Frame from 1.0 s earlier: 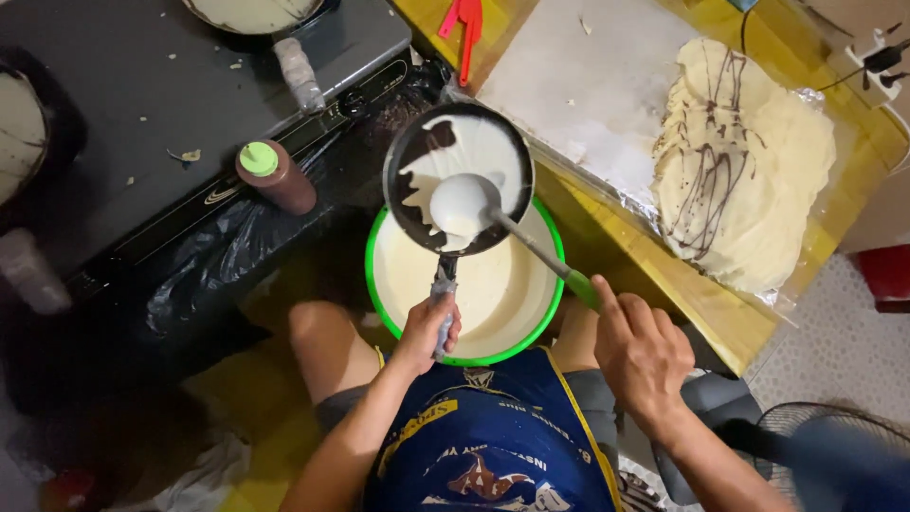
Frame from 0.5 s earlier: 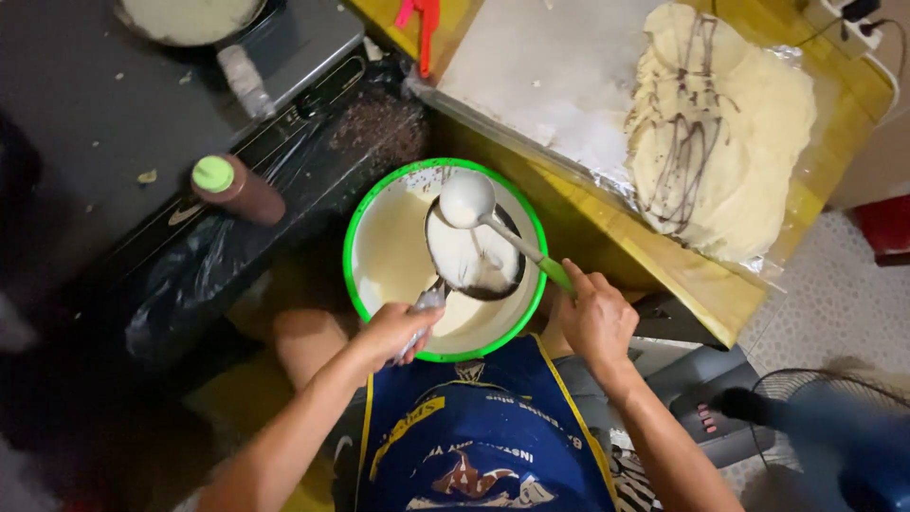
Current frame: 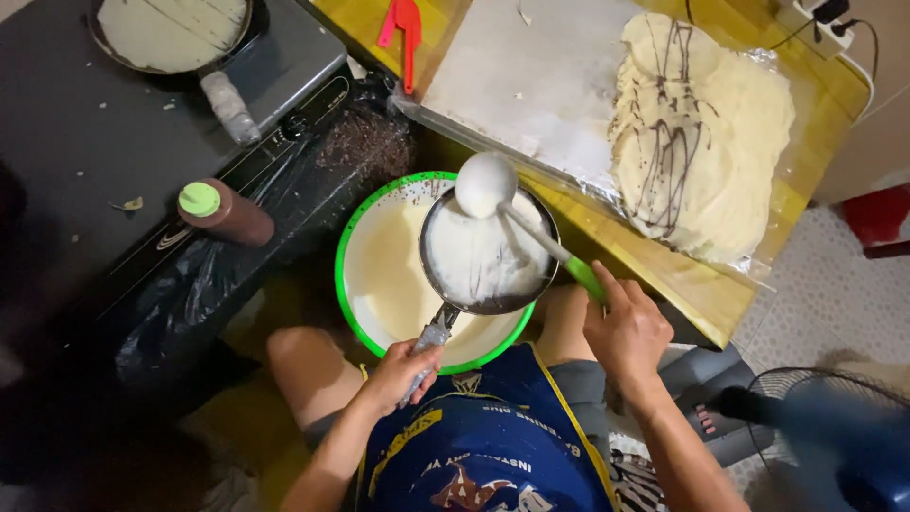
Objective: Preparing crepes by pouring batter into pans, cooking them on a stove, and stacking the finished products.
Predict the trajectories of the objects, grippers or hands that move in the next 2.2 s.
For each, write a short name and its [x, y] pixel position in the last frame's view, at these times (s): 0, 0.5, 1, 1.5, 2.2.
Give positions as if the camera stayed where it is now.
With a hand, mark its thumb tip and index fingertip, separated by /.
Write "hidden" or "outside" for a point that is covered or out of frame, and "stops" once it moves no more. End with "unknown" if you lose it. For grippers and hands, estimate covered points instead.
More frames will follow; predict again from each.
small black frying pan: [489, 249] [430, 257] [430, 264] [414, 247] outside
metal ladle with green handle: [523, 223] [505, 305] [499, 321] [463, 333] [338, 371]
small black frying pan: outside outside outside outside [149, 36]
left hand: [441, 348]/[435, 365] [363, 352]/[345, 368] [352, 354]/[360, 361] [415, 363]/[416, 373] outside/[42, 311]
right hand: [598, 296]/[596, 263] [549, 340]/[556, 333] [521, 340]/[517, 322] [50, 337]/[77, 357] [245, 180]/[221, 172]

